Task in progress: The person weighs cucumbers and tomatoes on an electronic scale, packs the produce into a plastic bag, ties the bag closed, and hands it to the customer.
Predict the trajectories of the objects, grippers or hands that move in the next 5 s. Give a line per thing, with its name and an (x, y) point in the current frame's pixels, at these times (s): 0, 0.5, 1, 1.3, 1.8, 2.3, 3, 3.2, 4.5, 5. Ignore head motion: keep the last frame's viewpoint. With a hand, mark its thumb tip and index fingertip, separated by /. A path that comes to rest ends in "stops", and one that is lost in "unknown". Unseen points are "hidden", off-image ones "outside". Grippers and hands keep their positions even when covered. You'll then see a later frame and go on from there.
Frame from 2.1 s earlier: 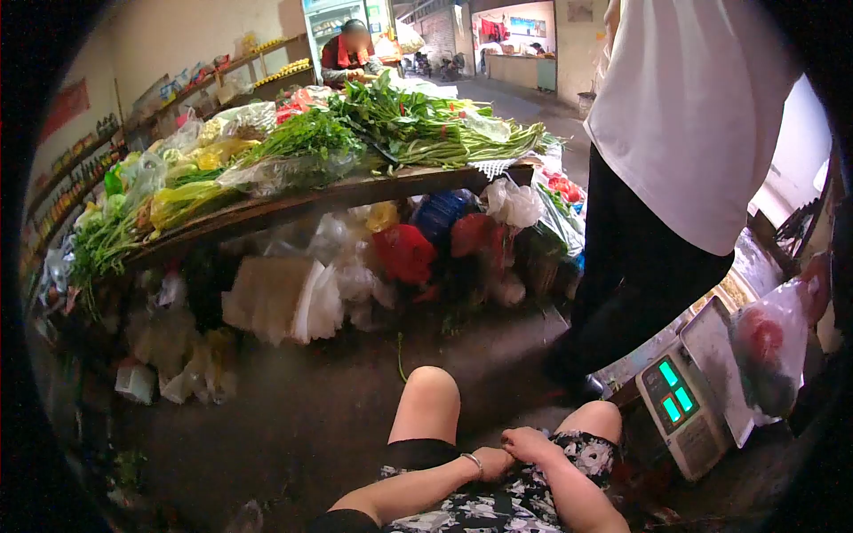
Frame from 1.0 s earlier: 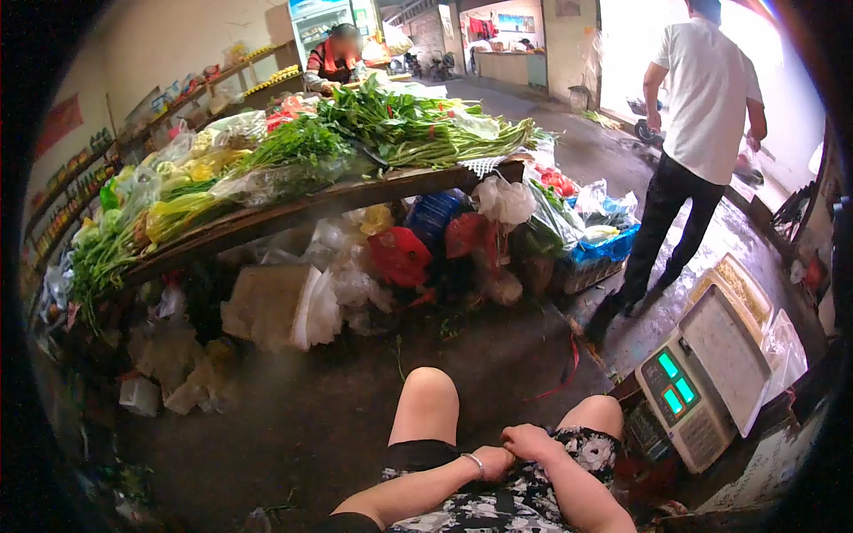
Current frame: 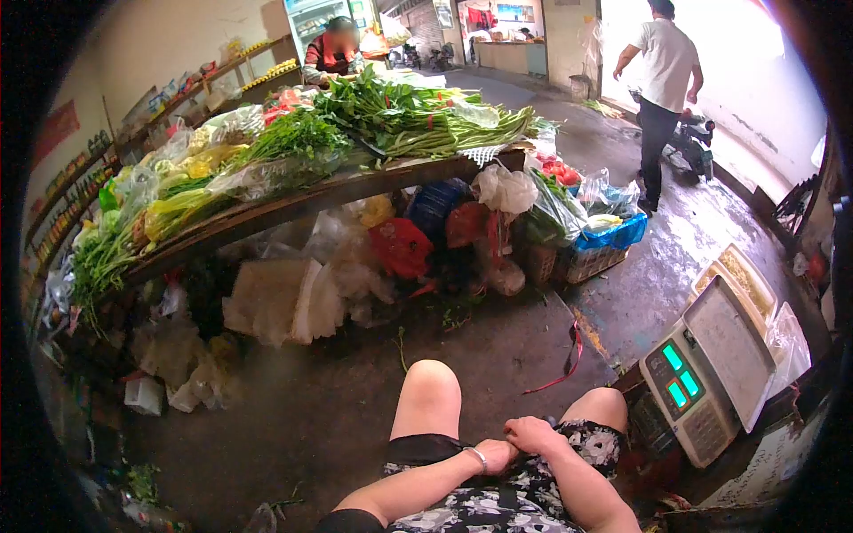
left hand: (504, 463)/(506, 460) (503, 464)/(505, 461) (502, 465)/(506, 461) (524, 450)/(530, 439) outside outside outside outside outside outside

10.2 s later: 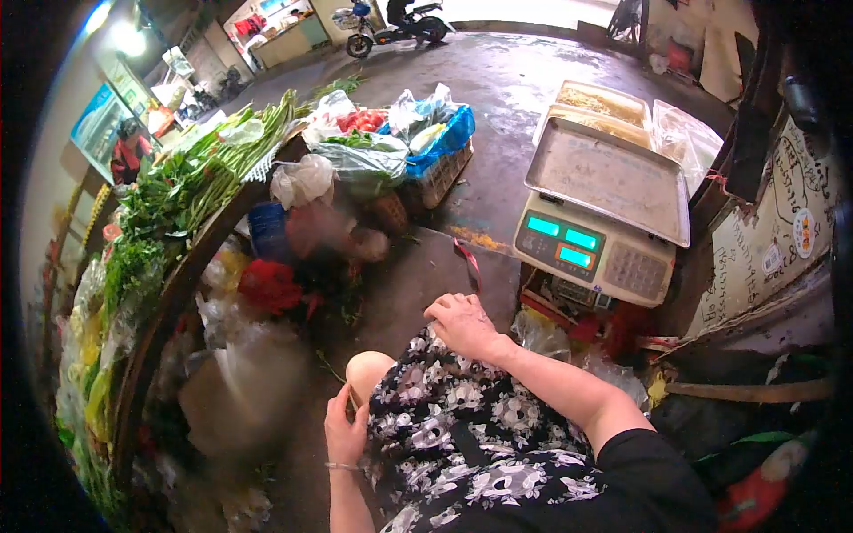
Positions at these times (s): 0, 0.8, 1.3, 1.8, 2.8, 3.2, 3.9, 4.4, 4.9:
left hand: (367, 408)/(350, 388) (327, 362)/(322, 352) (389, 351)/(384, 338) (400, 320)/(397, 307) (391, 324)/(391, 311) stops
right hand: (436, 325)/(432, 316) (436, 321)/(433, 308) (435, 320)/(434, 310) (421, 303)/(419, 294) (385, 312)/(386, 318) stops

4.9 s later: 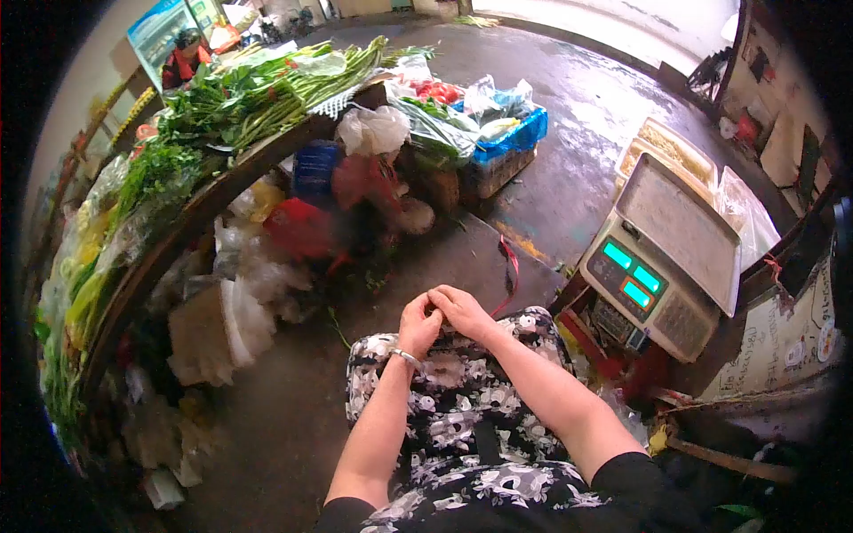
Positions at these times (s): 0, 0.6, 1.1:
right hand: (433, 293)/(432, 298) (433, 293)/(431, 298) (446, 286)/(446, 276)

